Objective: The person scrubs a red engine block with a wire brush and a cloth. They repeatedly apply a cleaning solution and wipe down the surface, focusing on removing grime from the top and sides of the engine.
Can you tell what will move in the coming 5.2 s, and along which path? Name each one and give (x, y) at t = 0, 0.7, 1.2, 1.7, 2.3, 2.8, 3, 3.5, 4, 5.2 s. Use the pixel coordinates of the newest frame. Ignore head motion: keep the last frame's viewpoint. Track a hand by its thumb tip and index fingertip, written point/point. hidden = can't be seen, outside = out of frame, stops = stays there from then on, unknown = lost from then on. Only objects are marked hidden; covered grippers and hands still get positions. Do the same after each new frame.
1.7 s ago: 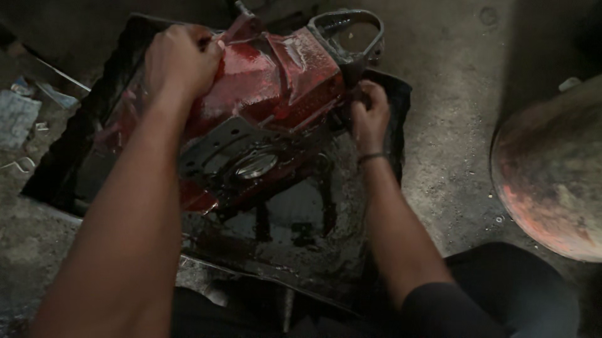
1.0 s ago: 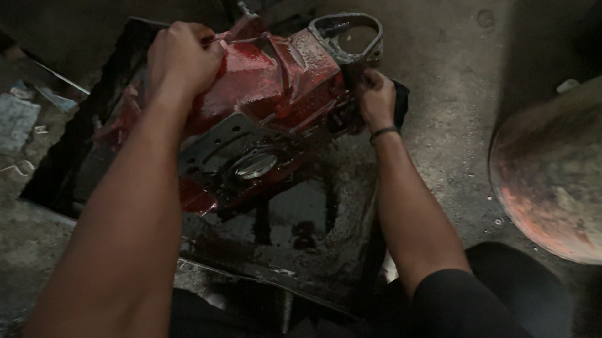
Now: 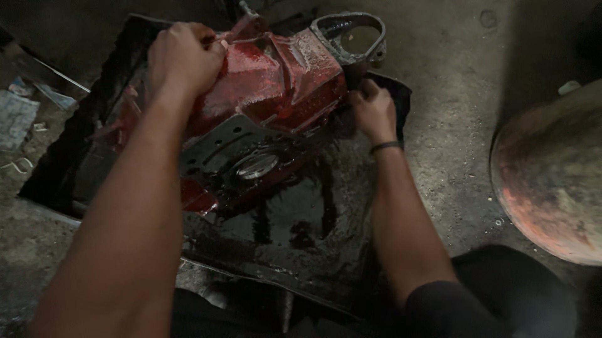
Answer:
small dark reddish scrubbing cloth: (357, 91) (357, 83) (354, 99) (344, 99) (360, 83) (345, 138) (339, 167) (313, 199) (312, 191) (280, 164)
right hand: (355, 91)/(361, 87) (355, 89)/(358, 84) (357, 96)/(359, 90) (347, 96)/(351, 88) (359, 87)/(361, 81) (352, 133)/(355, 135) (343, 159)/(346, 157) (314, 200)/(314, 187) (306, 206)/(308, 193) (285, 176)/(274, 161)

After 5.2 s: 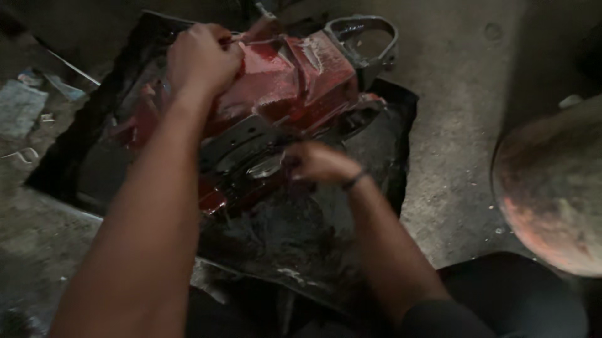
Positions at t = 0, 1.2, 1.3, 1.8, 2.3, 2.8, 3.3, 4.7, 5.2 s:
small dark reddish scrubbing cloth: (293, 166) (311, 55) (309, 50) (314, 51) (335, 44) (323, 102) (321, 122) (326, 116) (326, 120)
left hand: (238, 45)/(226, 36) (242, 45)/(236, 34) (242, 45)/(235, 34) (245, 47)/(237, 38) (248, 47)/(239, 36) (244, 43)/(234, 32) stops
right hand: (297, 178)/(286, 162) (323, 84)/(311, 54) (326, 66)/(310, 43) (321, 60)/(307, 43) (338, 56)/(332, 39) (330, 124)/(326, 105) (321, 134)/(325, 120) (329, 116)/(331, 109) (318, 117)/(321, 113)

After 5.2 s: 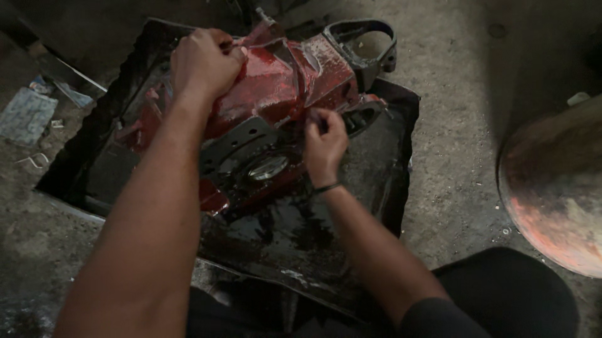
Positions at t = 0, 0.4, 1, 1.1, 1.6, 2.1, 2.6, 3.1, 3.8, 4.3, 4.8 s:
small dark reddish scrubbing cloth: (318, 121) (310, 133) (290, 131) (273, 115) (256, 106) (306, 133) (289, 129) (291, 134) (276, 113) (291, 128) (286, 136)
right hand: (310, 119)/(313, 114) (307, 140)/(310, 124) (297, 133)/(296, 122) (281, 125)/(278, 111) (261, 111)/(262, 98) (307, 130)/(306, 118) (289, 134)/(285, 118) (292, 135)/(289, 122) (283, 119)/(281, 112) (296, 133)/(294, 123) (298, 137)/(294, 125)

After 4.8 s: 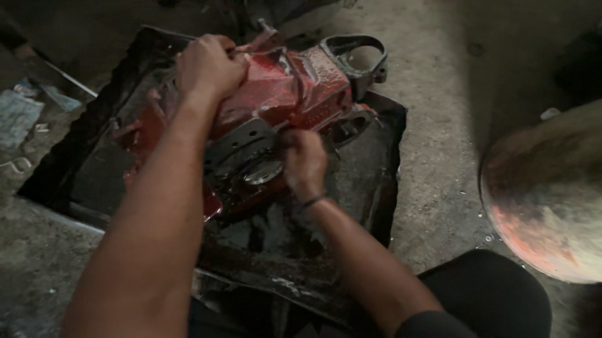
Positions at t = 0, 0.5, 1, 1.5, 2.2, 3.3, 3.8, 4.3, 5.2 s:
small dark reddish scrubbing cloth: (285, 141) (303, 145) (282, 135) (267, 114) (284, 136) (279, 127) (288, 121) (282, 126) (286, 123)
right hand: (296, 142)/(293, 131) (301, 141)/(300, 133) (289, 143)/(287, 132) (273, 121)/(271, 111) (285, 139)/(285, 130) (279, 125)/(279, 119) (287, 123)/(288, 117) (286, 126)/(288, 121) (290, 122)/(288, 119)

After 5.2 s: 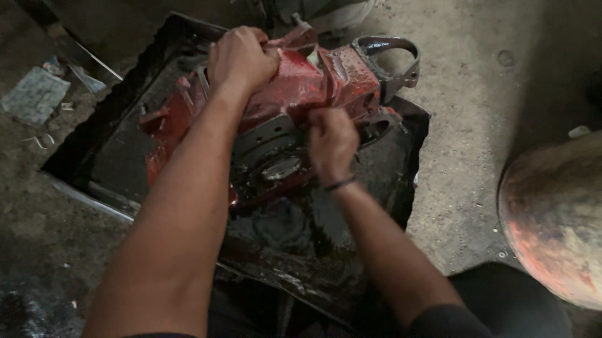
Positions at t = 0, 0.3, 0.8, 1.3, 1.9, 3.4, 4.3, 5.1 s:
small dark reddish scrubbing cloth: (314, 123) (323, 113) (305, 126) (307, 133) (313, 129) (323, 114) (319, 122) (307, 128)
right hand: (318, 123)/(317, 119) (319, 120)/(318, 115) (310, 123)/(309, 119) (300, 138)/(312, 122) (307, 126)/(312, 118) (315, 123)/(314, 115) stops

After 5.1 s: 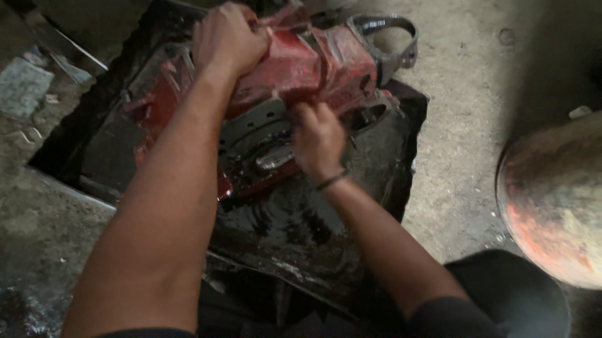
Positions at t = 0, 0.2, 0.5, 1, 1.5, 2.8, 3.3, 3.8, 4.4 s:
small dark reddish scrubbing cloth: (298, 115) (308, 113) (298, 117) (311, 112) (310, 115) (321, 189) (313, 196) (335, 172) (316, 146)
right hand: (307, 114)/(305, 103) (308, 113)/(308, 103) (307, 121)/(300, 109) (304, 117)/(305, 106) (308, 122)/(303, 112) (320, 201)/(318, 194) (318, 205)/(317, 197) (324, 175)/(331, 167) (311, 154)/(319, 146)

